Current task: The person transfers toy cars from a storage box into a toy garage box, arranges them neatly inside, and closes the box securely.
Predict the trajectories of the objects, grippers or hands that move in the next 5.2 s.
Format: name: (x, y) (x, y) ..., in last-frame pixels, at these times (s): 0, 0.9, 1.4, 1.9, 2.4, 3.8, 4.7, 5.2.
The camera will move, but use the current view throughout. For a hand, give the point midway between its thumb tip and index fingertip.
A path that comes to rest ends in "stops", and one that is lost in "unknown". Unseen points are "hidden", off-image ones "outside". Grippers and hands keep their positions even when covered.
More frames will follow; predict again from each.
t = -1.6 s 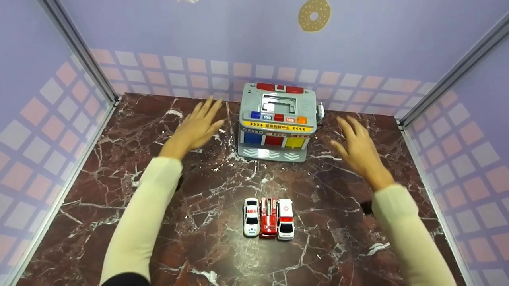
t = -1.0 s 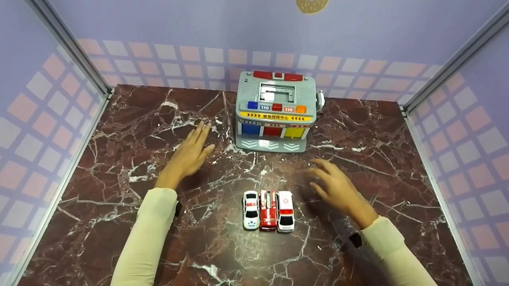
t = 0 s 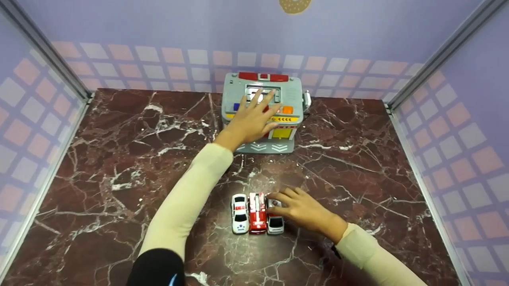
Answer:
white toy ambulance: (275, 217) (279, 219) (279, 219) (282, 217) (287, 203) (297, 170) (297, 163) (296, 159)
right hand: (268, 209) (274, 205) (275, 205) (278, 203) (288, 189) (302, 171) (302, 166) (300, 163)

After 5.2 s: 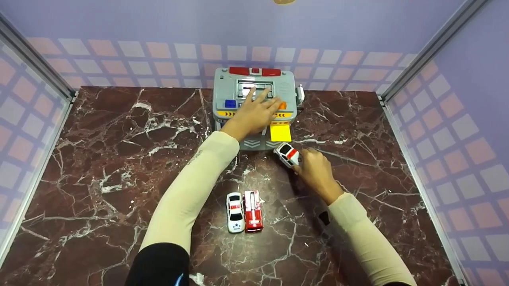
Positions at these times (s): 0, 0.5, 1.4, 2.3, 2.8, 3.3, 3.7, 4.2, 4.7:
white toy ambulance: (290, 156) (287, 152) (284, 150) (280, 147) stops
right hand: (295, 159) (291, 155) (285, 151) (282, 149) (278, 149) (277, 148) (275, 149) (277, 148) (276, 143)

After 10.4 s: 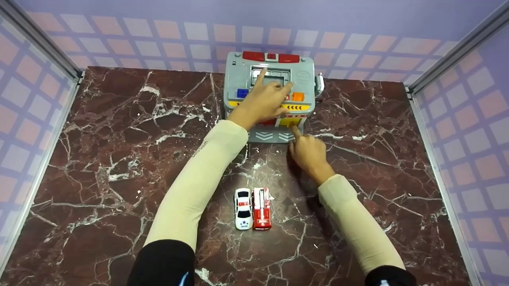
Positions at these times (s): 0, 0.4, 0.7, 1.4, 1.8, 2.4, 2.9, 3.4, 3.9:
red toy fire truck: (262, 208) (262, 208) (262, 208) (262, 210) (267, 208) (268, 189) (274, 180) (276, 161) (278, 149)
left hand: (290, 95) (290, 96) (285, 95) (272, 94) stops
right hand: (290, 132) (270, 160) (263, 183) (257, 192) (263, 194) (273, 175) (280, 168) (284, 156) (286, 149)

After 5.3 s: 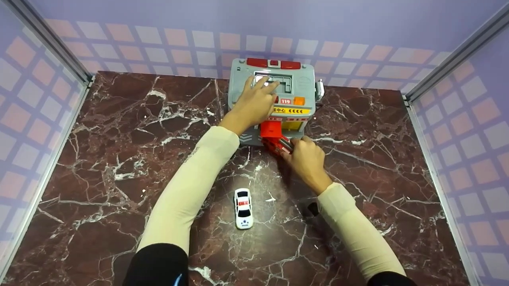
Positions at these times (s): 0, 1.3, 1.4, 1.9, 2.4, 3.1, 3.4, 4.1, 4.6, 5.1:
right hand: (284, 145) (280, 143) (280, 143) (278, 143) (277, 143) (274, 141) (274, 141) (272, 140) (270, 139) (268, 138)

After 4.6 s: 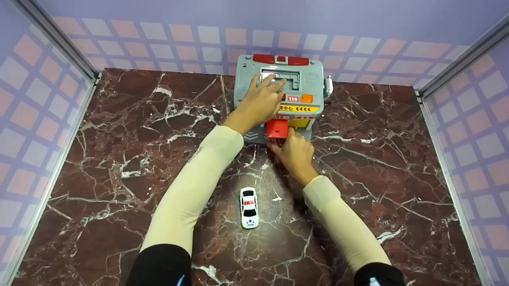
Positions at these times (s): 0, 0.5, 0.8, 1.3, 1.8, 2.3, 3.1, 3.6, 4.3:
right hand: (276, 137) (274, 136) (274, 136) (273, 139) (272, 136) (276, 134) (283, 130) stops

